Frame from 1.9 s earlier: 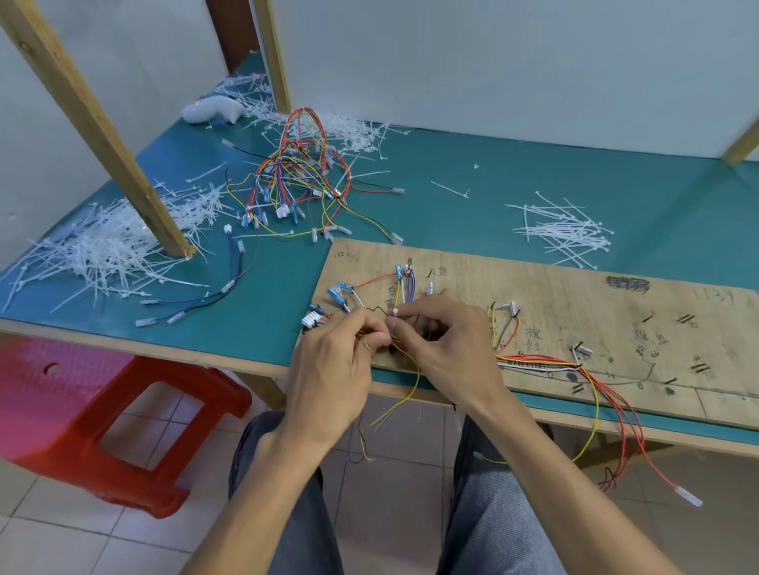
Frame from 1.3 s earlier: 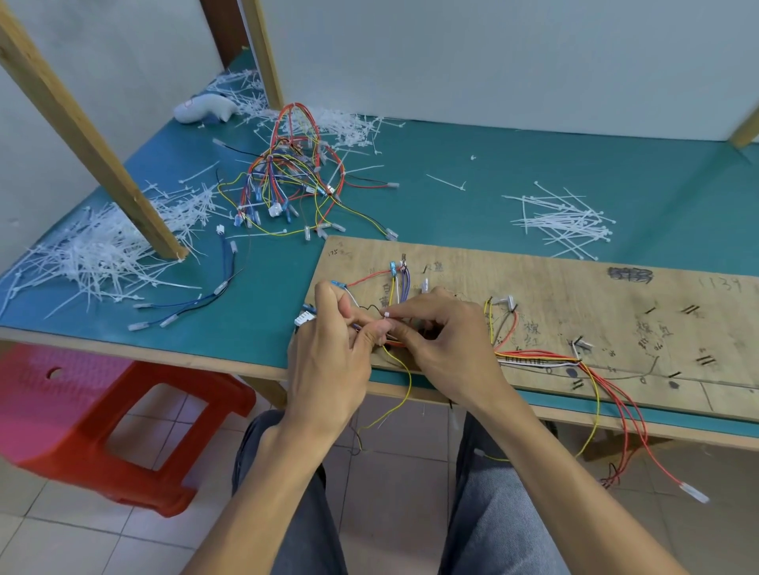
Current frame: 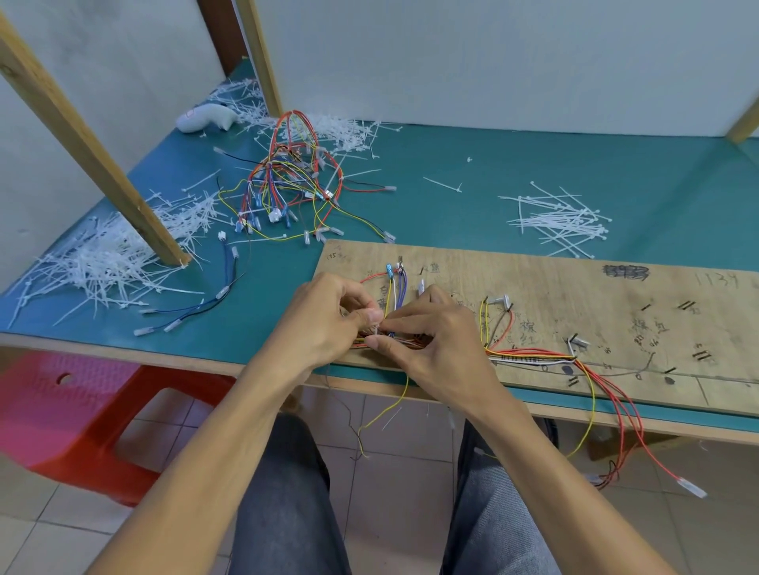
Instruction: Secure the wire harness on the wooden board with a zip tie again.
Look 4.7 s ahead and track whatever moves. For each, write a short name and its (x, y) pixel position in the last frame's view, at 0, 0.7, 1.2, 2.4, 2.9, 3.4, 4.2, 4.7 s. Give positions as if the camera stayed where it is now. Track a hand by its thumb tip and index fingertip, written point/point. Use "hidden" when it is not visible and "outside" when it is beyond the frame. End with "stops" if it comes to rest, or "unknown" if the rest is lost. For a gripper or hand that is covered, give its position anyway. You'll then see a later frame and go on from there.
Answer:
white zip tie: (377, 325) (381, 319) (381, 318) (388, 311) (379, 319) hidden hidden hidden
white zip tie: hidden hidden hidden hidden hidden hidden (575, 246) (519, 253)
left hand: (379, 313)/(378, 323) (382, 299)/(380, 301) (384, 296)/(392, 298) (386, 291)/(384, 299) (379, 293)/(377, 293) (393, 323)/(379, 268) (382, 312)/(380, 278) (428, 301)/(423, 275)
right hand: (372, 336)/(376, 323) (380, 331)/(379, 332) (379, 335)/(377, 331) (383, 332)/(379, 330) (383, 334)/(384, 322) (592, 230)/(596, 254) (599, 237)/(605, 239) (552, 246)/(551, 236)

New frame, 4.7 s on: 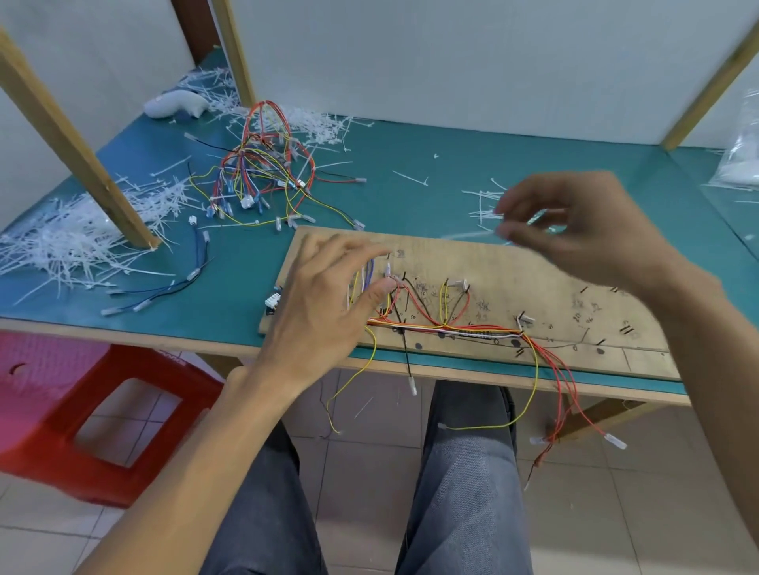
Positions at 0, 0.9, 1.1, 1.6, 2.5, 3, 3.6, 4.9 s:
white zip tie: (472, 235) (411, 282) (409, 287) (398, 299) (381, 300) (387, 293) stops
left hand: (390, 276)/(387, 254) (397, 278)/(394, 285) (389, 282)/(385, 281) (375, 302)/(374, 296) (366, 293)/(358, 304) (377, 287)/(372, 294) (373, 285)/(376, 287) (374, 283)/(378, 284)
right hand: (499, 229)/(499, 219) (428, 256)/(430, 253) (445, 256)/(445, 254) (413, 279)/(416, 278) (389, 282)/(387, 280) (398, 289)/(390, 292) (386, 298)/(393, 282) (387, 301)/(389, 292)

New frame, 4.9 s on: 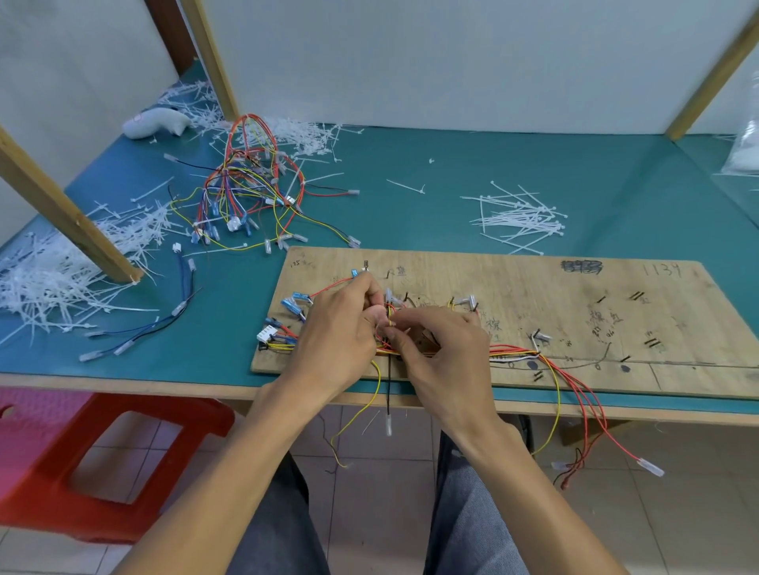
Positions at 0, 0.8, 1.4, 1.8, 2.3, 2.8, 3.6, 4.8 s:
left hand: (373, 309)/(378, 311) (376, 321)/(388, 318) (392, 329)/(401, 319) (391, 330)/(381, 308) (386, 327)/(378, 309) (388, 327)/(385, 314) (397, 327)/(400, 319) (388, 335)/(386, 324)
right hand: (389, 328)/(390, 319) (390, 330)/(391, 322) (397, 329)/(395, 318) (392, 329)/(393, 323) (399, 331)/(398, 322) (391, 329)/(389, 323) (397, 318)/(405, 303) (398, 289)/(389, 282)

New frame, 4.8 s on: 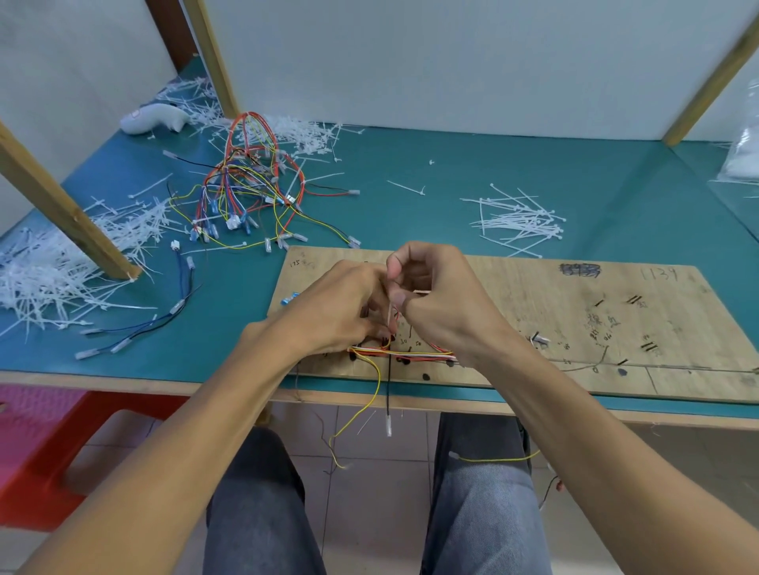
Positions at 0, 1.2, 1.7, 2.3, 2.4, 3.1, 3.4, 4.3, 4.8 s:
white zip tie: hidden hidden hidden hidden hidden hidden (539, 251) (532, 250) (522, 254)
left hand: (387, 336)/(386, 325) (390, 296)/(386, 295) (387, 293)/(386, 296) (385, 296)/(384, 297) (381, 299)/(383, 297) (378, 328)/(392, 296) (395, 362)/(399, 353) (410, 363)/(414, 357) (413, 361)/(417, 349)
right hand: (399, 291)/(391, 283) (393, 303)/(391, 301) (399, 295)/(397, 307) (400, 294)/(397, 305) (399, 298)/(397, 310) (446, 303)/(436, 294) (413, 357)/(412, 350) (529, 256)/(539, 260) (531, 256)/(536, 255)

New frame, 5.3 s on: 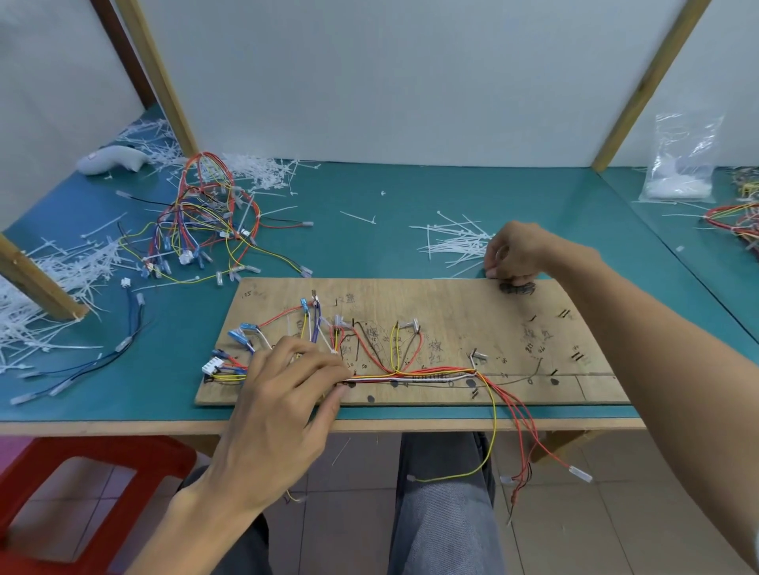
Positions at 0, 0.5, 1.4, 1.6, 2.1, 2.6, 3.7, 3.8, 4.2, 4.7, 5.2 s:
white zip tie: (470, 269) (461, 272) (337, 319) (341, 332) (344, 346) (345, 332) (345, 363) (341, 362) (349, 361) stops
left hand: (343, 390)/(347, 376) (336, 388)/(355, 374) (350, 330)/(355, 338) (344, 336)/(348, 339) (331, 405)/(342, 395) (338, 403)/(342, 390) (361, 389)/(351, 391) (357, 384)/(354, 386) (354, 366)/(354, 368) stops
right hand: (493, 276)/(492, 274) (483, 276)/(483, 274) (348, 320)/(346, 319) (347, 332)/(345, 328) (354, 334)/(352, 326) (356, 318)/(355, 317) (353, 363)/(352, 365) (354, 362)/(351, 354) stops

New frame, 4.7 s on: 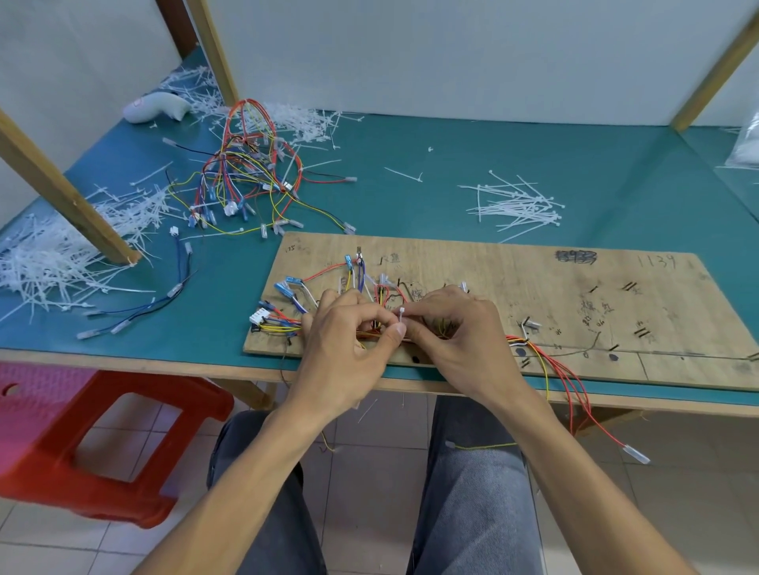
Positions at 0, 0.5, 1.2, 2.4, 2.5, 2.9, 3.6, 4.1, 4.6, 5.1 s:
white zip tie: (401, 317) (402, 316) (400, 319) (390, 320) (390, 319) (393, 319) (394, 315) (390, 311) (398, 300) (398, 300)
left hand: (402, 322)/(400, 325) (404, 322)/(403, 324) (401, 316)/(398, 324) (392, 298)/(401, 307) (398, 299)/(406, 306) (391, 295)/(401, 298) (381, 283)/(396, 289) (383, 277)/(388, 278) (372, 280)/(370, 289) (356, 296)/(361, 284)
right hand: (402, 321)/(399, 310) (402, 323)/(400, 311) (402, 328)/(394, 325) (395, 326)/(392, 324) (396, 321)/(393, 323) (391, 332)/(386, 329) (393, 336)/(394, 330) (392, 336)/(395, 332) (367, 305)/(371, 305) (375, 307)/(381, 300)

